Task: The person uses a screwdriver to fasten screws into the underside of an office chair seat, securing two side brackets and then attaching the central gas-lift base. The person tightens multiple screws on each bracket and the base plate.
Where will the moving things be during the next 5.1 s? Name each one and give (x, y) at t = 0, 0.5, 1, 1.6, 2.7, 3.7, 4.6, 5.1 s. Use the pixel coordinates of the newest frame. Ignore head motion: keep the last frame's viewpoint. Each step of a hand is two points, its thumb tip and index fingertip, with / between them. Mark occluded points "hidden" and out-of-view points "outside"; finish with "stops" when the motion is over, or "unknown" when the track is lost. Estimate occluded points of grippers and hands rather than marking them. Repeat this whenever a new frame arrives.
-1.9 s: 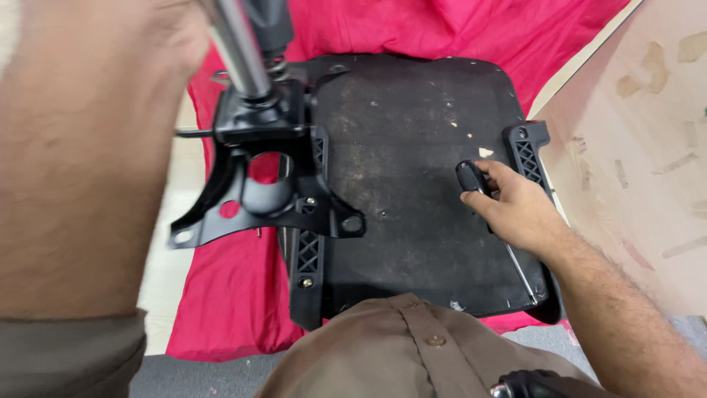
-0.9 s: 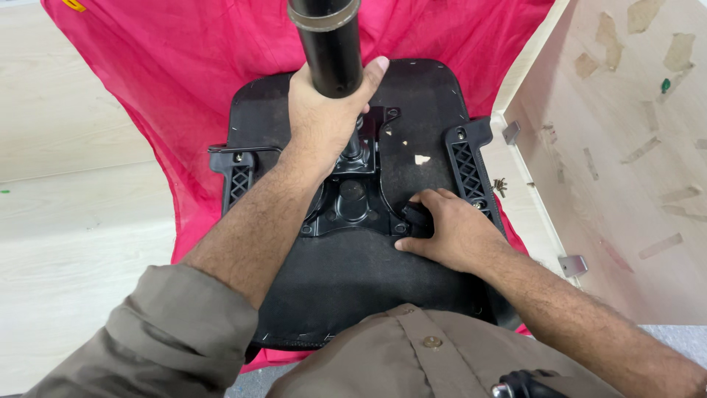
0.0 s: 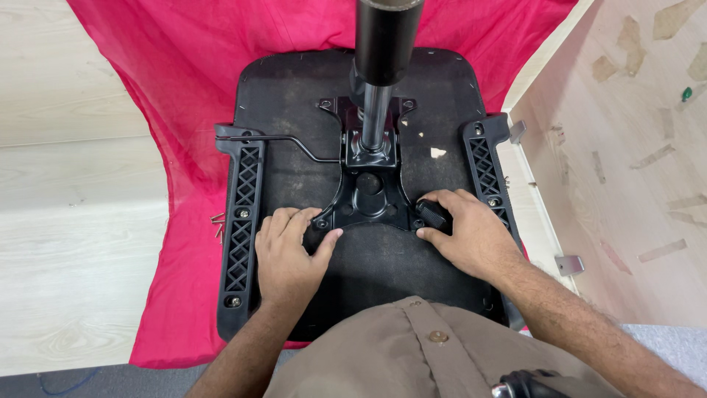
black-handled screwdriver: (447, 227) (454, 229) (455, 228) (455, 227) (453, 228) (454, 227) (460, 219) (461, 219)
left hand: (338, 234)/(316, 213) (337, 234)/(318, 214) (340, 235)/(320, 215) (340, 236)/(321, 216) (341, 237)/(320, 217) (342, 236)/(322, 218) (188, 220)/(181, 230) (226, 244)/(217, 246)
right hand: (421, 236)/(426, 202) (422, 233)/(454, 207) (423, 230)/(453, 208) (422, 232)/(450, 205) (425, 233)/(441, 205) (425, 232)/(444, 206) (427, 226)/(449, 203) (430, 224)/(451, 203)

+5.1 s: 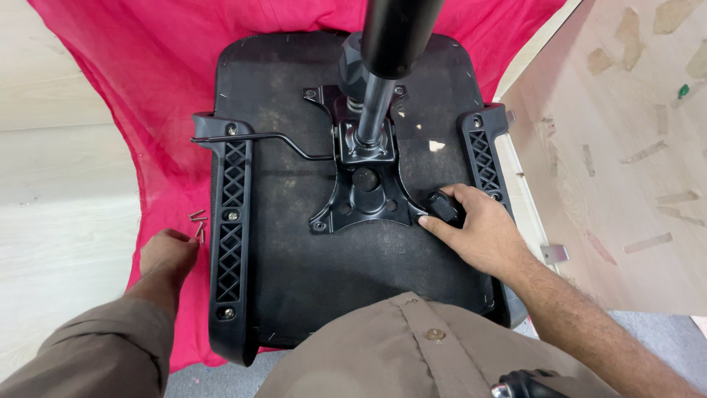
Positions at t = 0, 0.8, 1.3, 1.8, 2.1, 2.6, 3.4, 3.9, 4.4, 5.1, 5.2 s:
black-handled screwdriver: (454, 217) (453, 214) (454, 213) (454, 212) (455, 211) (455, 215) (455, 217) (457, 212) (411, 165) (398, 151) (393, 153)
small metal screw: (202, 237) (199, 238) (197, 261) (191, 262) (173, 243) (126, 190) (313, 214) (318, 214) stops
left hand: (198, 239)/(187, 242) (201, 247)/(191, 246) (188, 251)/(179, 248) (198, 263)/(189, 259) (196, 262)/(188, 262) (151, 193)/(139, 186) (316, 219)/(312, 209) (318, 220)/(318, 206) (329, 220)/(320, 207) (329, 223)/(318, 194) (330, 219)/(318, 196)
right hand: (423, 222)/(443, 199) (422, 220)/(441, 195) (423, 220)/(441, 196) (421, 219)/(439, 194) (422, 217)/(441, 193) (422, 220)/(441, 197) (422, 221)/(440, 198) (422, 205)/(427, 178) (412, 147)/(413, 112) (410, 130)/(411, 94) (408, 130)/(409, 94)

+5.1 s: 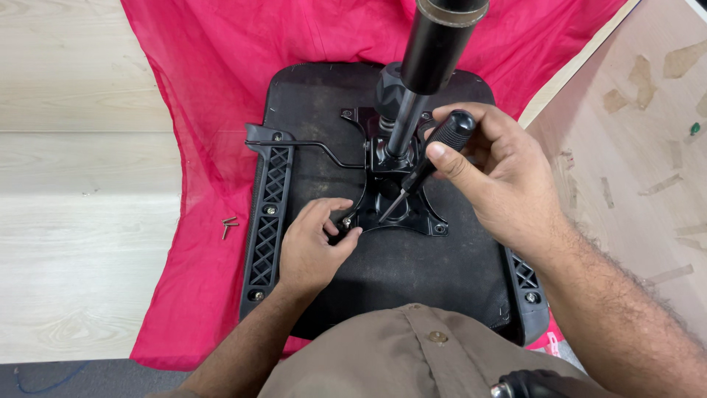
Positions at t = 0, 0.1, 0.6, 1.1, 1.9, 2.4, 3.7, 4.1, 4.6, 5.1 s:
black-handled screwdriver: (425, 166) (421, 167) (393, 171) (360, 180) (390, 173) (391, 171) (385, 175) (388, 174) stops
small metal screw: (347, 222) (347, 222) (350, 223) (349, 224) (377, 224) stops
left hand: (354, 232)/(347, 205) (356, 229)/(347, 207) (351, 229)/(345, 205) (353, 232)/(344, 203) (407, 135)/(392, 130) (401, 134)/(403, 125) (408, 132)/(389, 124) (406, 126)/(403, 101) (402, 118)/(408, 112) (411, 113)/(403, 112)
right hand: (437, 148)/(438, 120) (435, 148)/(436, 120) (402, 163)/(405, 129) (357, 186)/(346, 128) (392, 165)/(390, 139) (387, 177)/(383, 133) (368, 175)/(396, 144) (375, 182)/(386, 150) (379, 181)/(388, 148) (382, 175)/(380, 142)

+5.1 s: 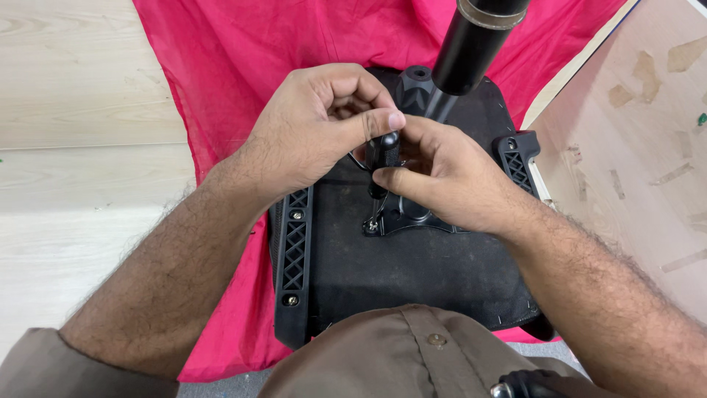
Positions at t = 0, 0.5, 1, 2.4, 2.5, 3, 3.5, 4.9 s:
left hand: (398, 113)/(391, 112) (394, 121)/(395, 114) (396, 130)/(394, 109) (397, 128)/(376, 116) (401, 131)/(382, 124) (410, 143)/(388, 119) (399, 135)/(382, 114) (386, 131)/(371, 115)
right hand: (372, 177)/(369, 143) (378, 164)/(376, 135) (375, 168)/(396, 124) (365, 174)/(387, 137) (365, 178)/(393, 138) (368, 168)/(403, 136) (369, 165)/(398, 131) (412, 148)/(408, 118)

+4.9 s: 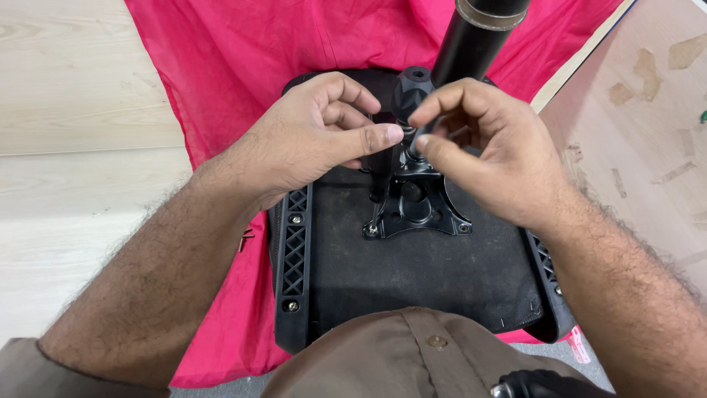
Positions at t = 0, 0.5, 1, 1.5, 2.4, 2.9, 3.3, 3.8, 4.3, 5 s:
left hand: (393, 132)/(376, 115) (410, 139)/(389, 120) (407, 133)/(387, 114) (406, 142)/(385, 135) (406, 137)/(387, 138) (401, 144)/(381, 133) (400, 140)/(380, 124) (396, 137)/(377, 138) (399, 137)/(375, 140) (393, 131)/(375, 110)
right hand: (418, 148)/(415, 118) (393, 178)/(396, 126) (385, 180)/(396, 121) (383, 180)/(398, 120) (375, 171)/(401, 133) (372, 175)/(391, 131) (381, 169)/(405, 140) (380, 159)/(397, 134) (379, 169)/(406, 137) (391, 169)/(384, 132)

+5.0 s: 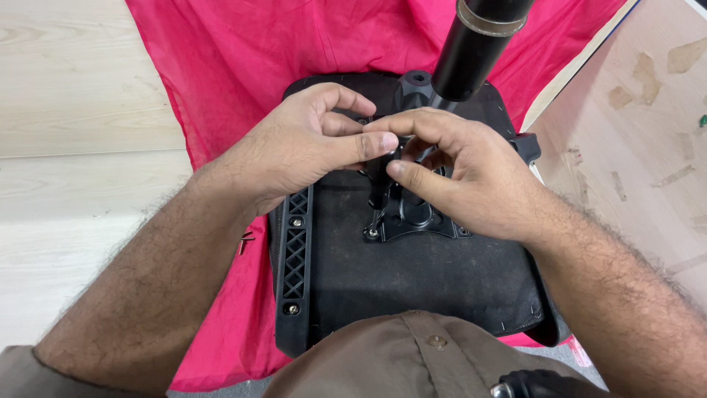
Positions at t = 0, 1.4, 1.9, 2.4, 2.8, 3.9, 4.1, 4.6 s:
left hand: (391, 134)/(373, 114) (393, 136)/(382, 106) (389, 133)/(367, 133) (392, 143)/(377, 129) (392, 133)/(378, 123) (397, 151)/(382, 130) (393, 144)/(382, 119) (396, 146)/(379, 150)
right hand: (389, 173)/(382, 136) (384, 176)/(379, 138) (383, 172)/(377, 140) (379, 183)/(389, 149) (374, 178)/(382, 142) (366, 184)/(397, 149) (382, 178)/(392, 144) (388, 181)/(386, 149)

